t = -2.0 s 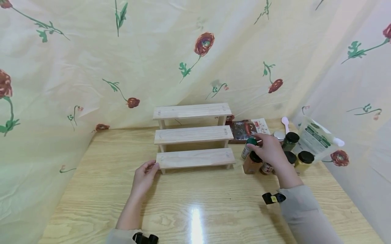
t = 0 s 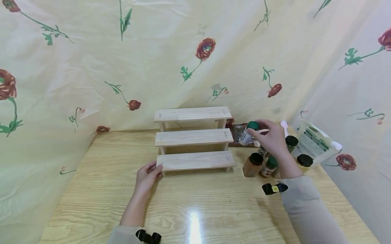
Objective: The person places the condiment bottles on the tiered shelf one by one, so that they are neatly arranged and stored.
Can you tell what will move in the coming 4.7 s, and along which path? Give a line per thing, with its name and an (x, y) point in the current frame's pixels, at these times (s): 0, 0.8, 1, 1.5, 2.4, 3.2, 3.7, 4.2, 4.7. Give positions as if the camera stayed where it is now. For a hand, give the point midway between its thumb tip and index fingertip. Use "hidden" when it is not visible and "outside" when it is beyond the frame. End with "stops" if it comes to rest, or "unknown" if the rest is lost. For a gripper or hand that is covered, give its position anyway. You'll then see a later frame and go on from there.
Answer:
small green-capped shaker of pale powder: (249, 134) (241, 121) (237, 118) (226, 113) (199, 108) (181, 106) (173, 105) stops
right hand: (256, 126) (250, 112) (245, 109) (233, 103) (204, 100) (185, 96) (176, 95) (178, 92) (196, 104)

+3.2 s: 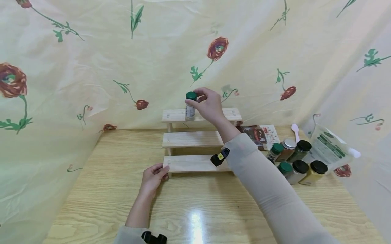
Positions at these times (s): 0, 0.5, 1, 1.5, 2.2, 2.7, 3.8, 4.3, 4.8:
small green-capped shaker of pale powder: (191, 106) (182, 105) stops
right hand: (195, 97) (185, 96) (188, 93) (205, 105) (225, 114) (237, 125) (273, 138) (282, 143) (281, 146)

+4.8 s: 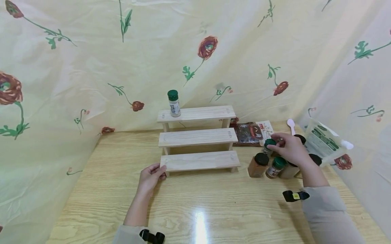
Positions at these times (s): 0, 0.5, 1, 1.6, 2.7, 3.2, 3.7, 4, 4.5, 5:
small green-capped shaker with black and white label: (268, 148) (267, 148) (268, 143) (263, 130) (239, 114) (229, 106) (215, 102) (206, 102) (199, 102) (199, 102)
right hand: (275, 142) (273, 144) (275, 137) (271, 123) (247, 104) (236, 96) (221, 92) (211, 92) (205, 91) (209, 97)

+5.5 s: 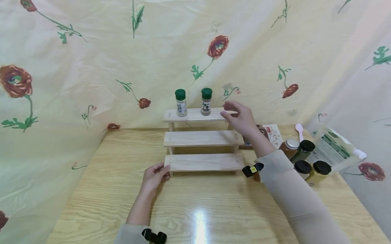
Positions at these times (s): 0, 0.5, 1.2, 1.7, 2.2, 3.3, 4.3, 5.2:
silver-lidded jar of orange-brown spice: (289, 148) (289, 148) (289, 148) (289, 148) (289, 148) (290, 150) (283, 151) (284, 138)
right hand: (228, 107) (240, 112) (255, 125) (267, 128) (284, 131) (297, 140) (286, 147) (291, 130)

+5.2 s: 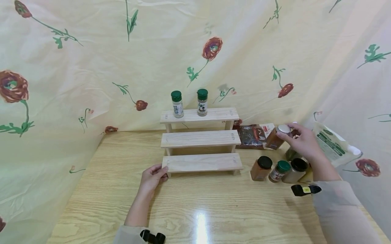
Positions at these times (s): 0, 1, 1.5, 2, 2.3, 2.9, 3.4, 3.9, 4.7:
silver-lidded jar of orange-brown spice: (277, 137) (261, 116) (249, 107) (239, 103) (231, 102) stops
right hand: (287, 129) (268, 108) (255, 98) (244, 93) (236, 92) (235, 91) (243, 97) (253, 113) (270, 121)

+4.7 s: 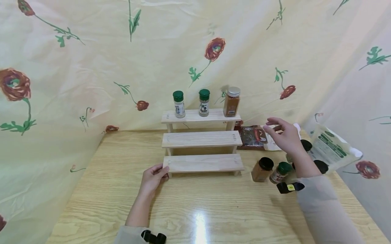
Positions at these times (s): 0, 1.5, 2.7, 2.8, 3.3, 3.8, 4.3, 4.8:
black-lidded jar of green herbs: (304, 147) (300, 151) (300, 151) (300, 150) (300, 142) (295, 137) (282, 136) (265, 133)
right hand: (272, 122) (309, 140) (309, 145) (310, 143) (307, 136) (301, 130) (286, 126) (271, 123)

